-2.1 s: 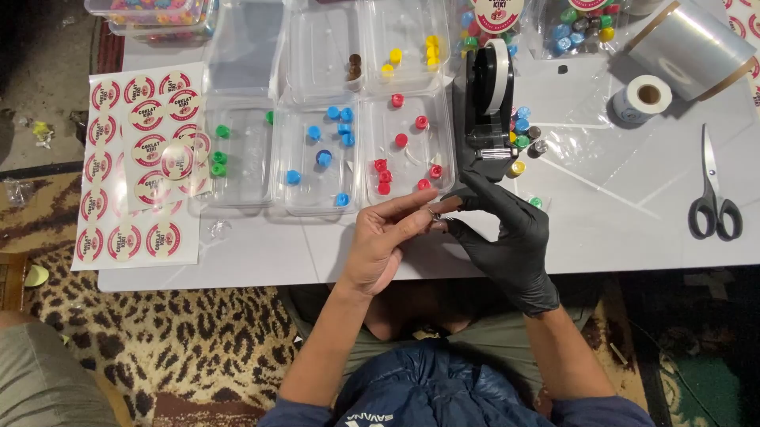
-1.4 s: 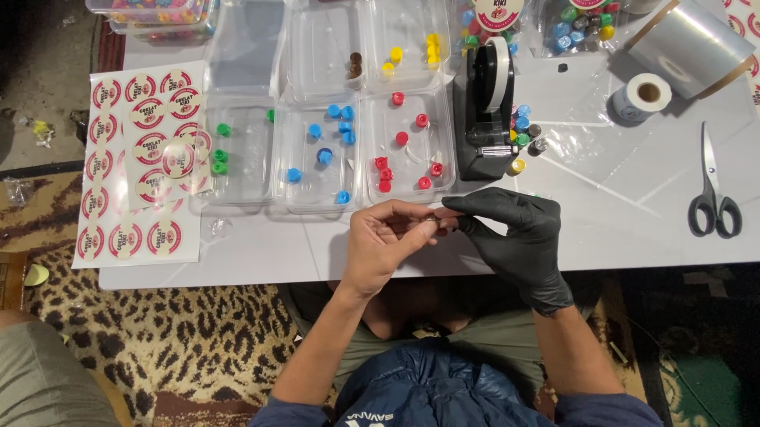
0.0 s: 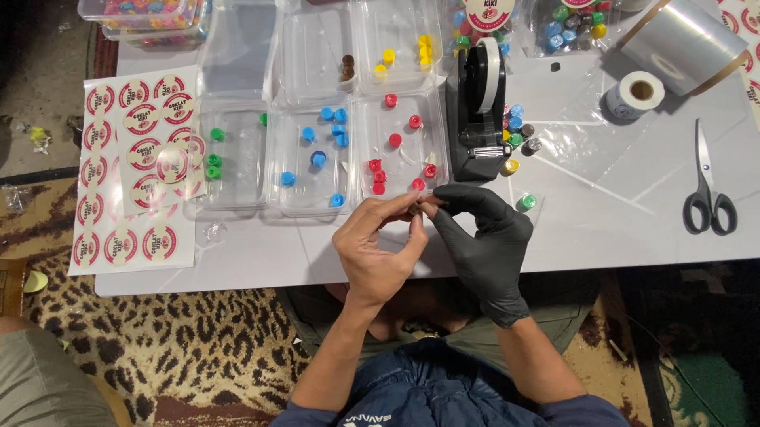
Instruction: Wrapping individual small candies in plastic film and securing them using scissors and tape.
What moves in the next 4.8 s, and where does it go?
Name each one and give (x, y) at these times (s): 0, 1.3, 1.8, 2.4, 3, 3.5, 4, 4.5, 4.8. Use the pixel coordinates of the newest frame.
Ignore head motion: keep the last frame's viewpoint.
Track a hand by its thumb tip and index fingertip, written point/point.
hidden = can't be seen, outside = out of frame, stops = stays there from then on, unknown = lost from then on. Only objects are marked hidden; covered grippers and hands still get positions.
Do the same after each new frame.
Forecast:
brown candy in clear film: (418, 208) (428, 206) (432, 213) (431, 214) (442, 233) (440, 235) (450, 243) (437, 228) (439, 234)
left hand: (422, 218)/(418, 191) (429, 211)/(421, 198) (426, 224)/(423, 211) (420, 210)/(422, 198) (430, 233)/(425, 222) (439, 242)/(437, 218) (438, 251)/(442, 215) (434, 238)/(434, 209) (440, 240)/(438, 216)
right hand: (430, 209)/(437, 190) (440, 214)/(450, 193) (438, 222)/(444, 201) (432, 228)/(440, 200) (446, 240)/(446, 216) (444, 251)/(445, 226) (444, 252)/(450, 219) (445, 254)/(452, 215) (526, 149)/(534, 134)

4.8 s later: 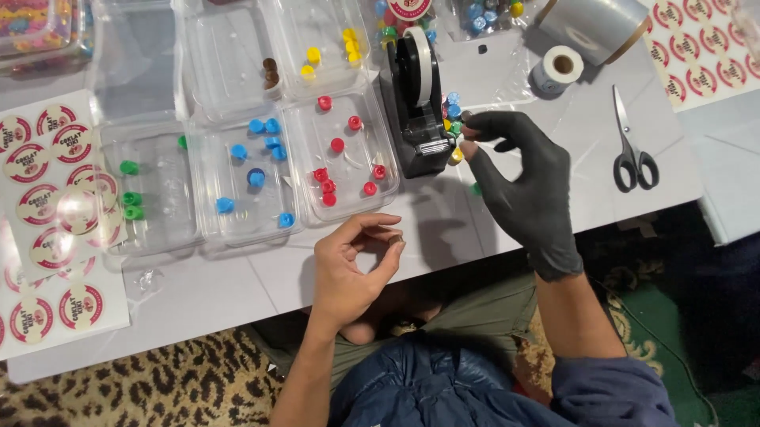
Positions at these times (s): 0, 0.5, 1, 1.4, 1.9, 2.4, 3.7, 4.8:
brown candy in clear film: (399, 240) (402, 206) hidden hidden hidden hidden (401, 214) (383, 224)
strip of white tape: hidden hidden hidden hidden hidden hidden (451, 152) (442, 191)
left hand: (401, 246)/(395, 221) (408, 213)/(408, 153) (395, 218)/(399, 145) (395, 220)/(409, 143) (398, 213)/(410, 142) (400, 213)/(413, 142) (405, 221)/(388, 168) (381, 228)/(377, 209)
right hand: (473, 142)/(478, 126) (436, 135)/(445, 104) (432, 136)/(439, 97) (434, 141)/(447, 85) (434, 157)/(456, 108) (435, 163)/(458, 123) (431, 164)/(465, 137) (435, 205)/(466, 156)

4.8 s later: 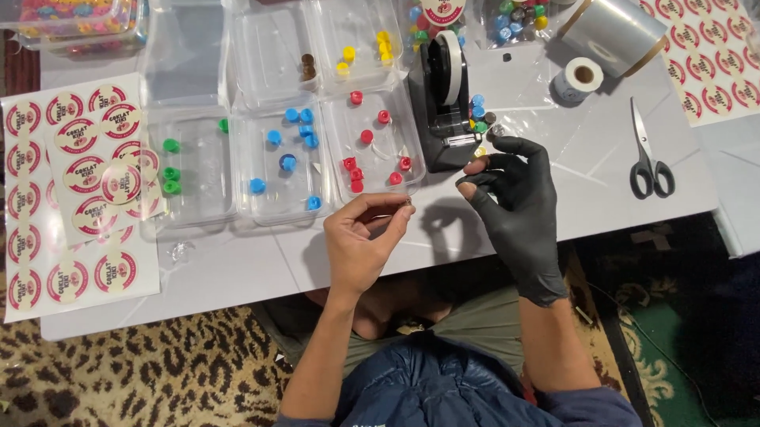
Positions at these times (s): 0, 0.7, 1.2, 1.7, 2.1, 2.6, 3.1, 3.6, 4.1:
strip of white tape: (468, 178) (429, 190) (428, 188) (434, 188) (429, 189) (431, 185) (419, 192) (420, 192) (413, 192)
right hand: (461, 191)/(493, 145) (432, 203)/(456, 194) (432, 206)/(454, 193) (420, 210)/(437, 171) (415, 211)/(425, 174) (418, 205)/(433, 162) (431, 197)/(441, 163) (424, 207)/(429, 180) (421, 206)/(423, 179)

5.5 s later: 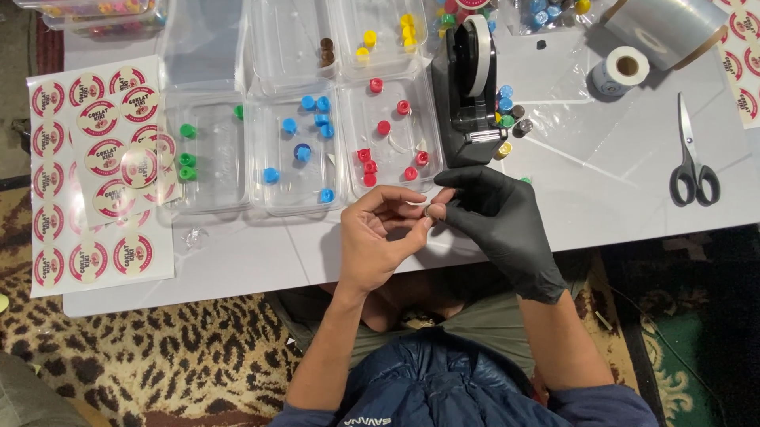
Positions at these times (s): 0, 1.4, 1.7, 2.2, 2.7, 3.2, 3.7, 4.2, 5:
left hand: (428, 223)/(421, 198) (420, 215)/(423, 190) (422, 216)/(421, 187) (427, 219)/(426, 181) (436, 229)/(440, 184) (419, 203)/(423, 178) (426, 210)/(424, 182) stops
right hand: (438, 212)/(440, 179) (434, 227)/(444, 179) (429, 224)/(442, 182) (433, 230)/(447, 193) (440, 231)/(456, 195) (440, 219)/(450, 201) (441, 218)/(459, 175) (442, 219)/(468, 166) (444, 219)/(466, 167)

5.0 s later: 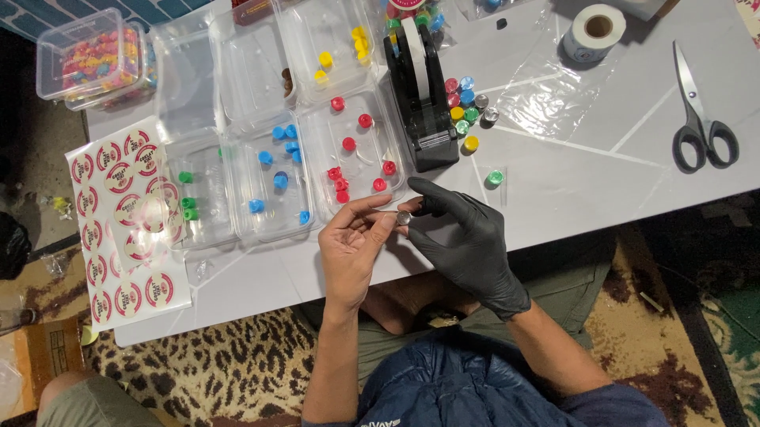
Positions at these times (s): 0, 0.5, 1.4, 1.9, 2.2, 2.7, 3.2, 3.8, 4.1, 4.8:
brown candy in clear film: (404, 218) (410, 224) (489, 123) stops
left hand: (391, 220)/(388, 197) (403, 229)/(397, 195) (410, 226)/(402, 194) (410, 225)/(402, 194) (411, 224)/(403, 193) (494, 248)/(496, 185) (500, 259)/(478, 184) (490, 265)/(474, 191) (489, 264)/(473, 191) (489, 262)/(474, 197)
right hand: (406, 230)/(414, 178) (419, 231)/(409, 197) (498, 133)/(496, 121) (498, 131)/(504, 107) (506, 124)/(506, 91) (537, 158)/(532, 136) (515, 181)/(518, 130) (527, 171)/(514, 128) (532, 172)/(518, 130) (547, 197)/(497, 173)

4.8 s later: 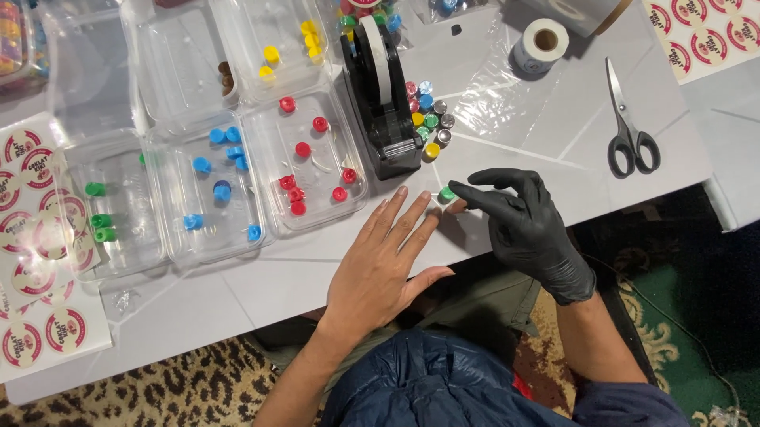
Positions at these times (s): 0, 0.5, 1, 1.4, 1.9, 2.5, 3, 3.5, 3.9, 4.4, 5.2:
green wrapped candy: (446, 195) (441, 192) (441, 192) (441, 192) (441, 192) (440, 190) (440, 189) (451, 165) (449, 151) stops
left hand: (453, 278)/(434, 212) (466, 280)/(456, 203) (469, 286)/(463, 209) (477, 281)/(459, 204) (479, 284)/(459, 207) (476, 285)/(442, 226) (475, 284)/(443, 223) (471, 290)/(450, 217) (472, 291)/(461, 206) (468, 293)/(452, 224) (470, 295)/(462, 220)
right hand: (501, 209)/(456, 187) (514, 200)/(475, 153) (509, 197)/(468, 141) (494, 193)/(470, 149) (508, 200)/(471, 157) (443, 206)/(449, 178) (440, 202)/(449, 180) (452, 182)/(456, 164) (458, 166)/(471, 140) (447, 201)/(465, 184) (475, 193)/(467, 169)

